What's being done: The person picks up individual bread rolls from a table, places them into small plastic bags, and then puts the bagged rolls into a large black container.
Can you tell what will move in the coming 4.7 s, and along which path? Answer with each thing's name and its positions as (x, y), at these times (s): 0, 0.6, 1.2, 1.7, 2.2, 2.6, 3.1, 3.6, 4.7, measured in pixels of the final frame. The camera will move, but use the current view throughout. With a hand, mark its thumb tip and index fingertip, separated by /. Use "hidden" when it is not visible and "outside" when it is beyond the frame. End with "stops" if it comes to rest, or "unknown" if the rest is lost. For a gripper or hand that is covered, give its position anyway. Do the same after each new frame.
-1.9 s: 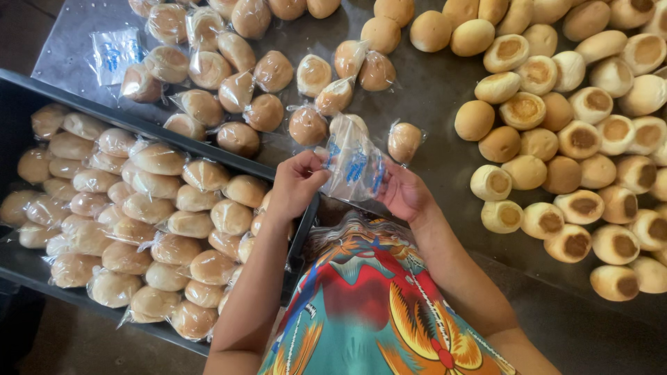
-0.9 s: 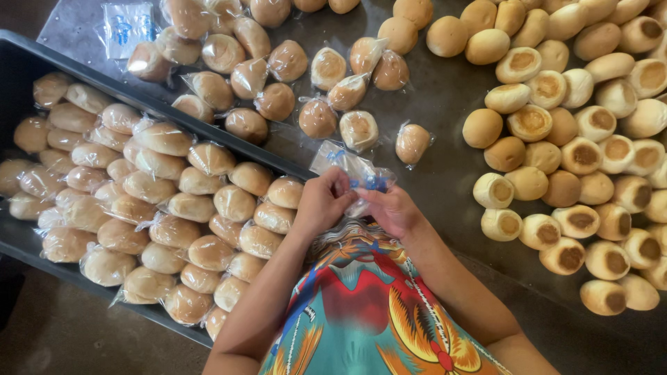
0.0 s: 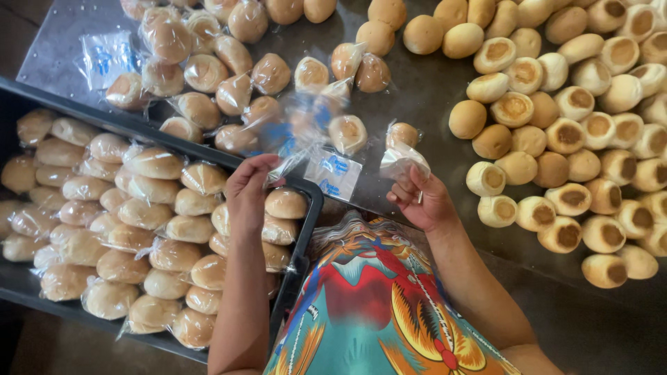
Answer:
blue-printed plastic wrapper: (292, 133) (385, 204) (395, 282) outside outside outside outside outside hidden
stack of clear plastic bags: (403, 162) (329, 221) (290, 332) (336, 366) (391, 342) (401, 313) (500, 343) (589, 369) outside
left hand: (265, 169)/(273, 159) (340, 224)/(357, 215) (311, 338)/(320, 321) outside/(355, 355) (394, 358)/(404, 355) (394, 330)/(401, 329) (398, 295)/(383, 288) outside/(576, 366) outside
right hand: (417, 166)/(402, 170) (352, 239)/(338, 240) (394, 296)/(394, 284) outside/(465, 373) outside outside outside outside outside

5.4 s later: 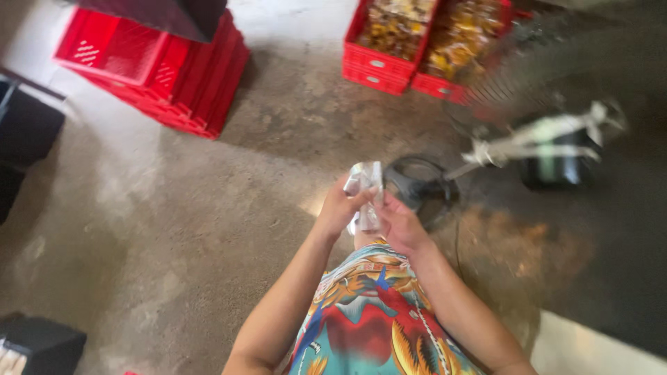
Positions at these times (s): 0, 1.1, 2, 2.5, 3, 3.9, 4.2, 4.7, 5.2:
stack of clear plastic bags: (365, 194) (274, 152) outside outside outside outside outside outside outside
left hand: (371, 193)/(368, 180) (267, 156)/(266, 132) outside outside outside outside outside outside outside
right hand: (380, 205)/(368, 191) (285, 161)/(282, 144) outside outside outside/(304, 2) outside outside outside outside

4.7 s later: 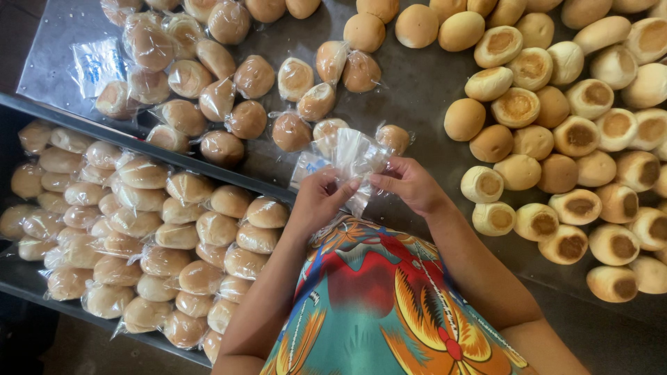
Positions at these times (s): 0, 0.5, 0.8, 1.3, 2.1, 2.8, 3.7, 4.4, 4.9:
stack of clear plastic bags: (356, 165) (361, 166) (364, 170) (365, 169) (365, 164) (365, 164) (343, 161) (347, 194) (320, 208)
single clear plastic bag: hidden hidden hidden hidden hidden hidden (369, 175) (365, 201) (370, 191)
left hand: (355, 182)/(350, 186) (354, 181)/(356, 187) (365, 191)/(357, 197) (359, 190)/(361, 186) (351, 176)/(353, 163) (349, 178)/(354, 170) (316, 142)/(321, 139) (341, 159)/(340, 155) (308, 132)/(313, 156)
right hand: (376, 180)/(366, 171) (372, 181)/(361, 170) (369, 179)/(361, 174) (371, 178)/(364, 174) (374, 180)/(366, 168) (380, 179)/(369, 166) (398, 183)/(390, 177) (371, 165)/(361, 166) (389, 167)/(380, 159)

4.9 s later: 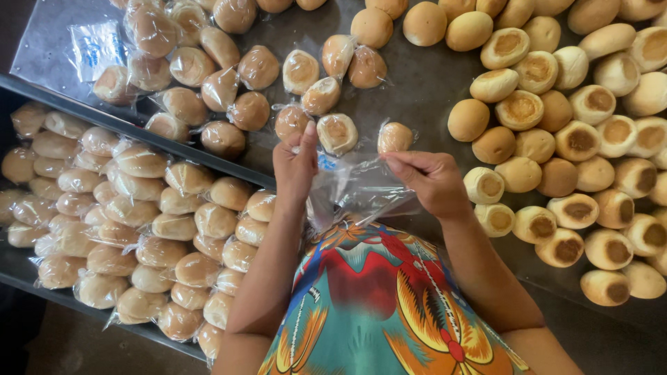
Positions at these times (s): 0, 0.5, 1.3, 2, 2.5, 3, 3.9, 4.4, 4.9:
stack of clear plastic bags: (322, 205) (331, 211) (334, 185) (322, 199) (323, 214) (300, 189) (328, 231) (336, 225) (297, 197)
single clear plastic bag: (373, 190) (375, 185) (354, 172) (362, 172) (392, 181) (382, 173) (390, 197) (382, 212) (365, 172)
round golden bread roll: (469, 120) (469, 120) (469, 120) (436, 134) (393, 182) (383, 175) (392, 202) (383, 215) (360, 169)
left hand: (312, 128)/(316, 153) (365, 173)/(354, 181) (330, 186)/(340, 161) (351, 185)/(356, 151) (381, 193)/(394, 158) (361, 187)/(356, 164) (370, 177)/(373, 183) (373, 178)/(373, 171) (362, 182)/(371, 158)
right hand: (393, 165)/(384, 157) (408, 152)/(419, 127) (378, 173)/(380, 157) (473, 114)/(444, 109) (400, 154)/(398, 156) (394, 192)/(402, 183) (408, 170)/(400, 169) (398, 188)/(396, 187) (372, 158)/(367, 161)

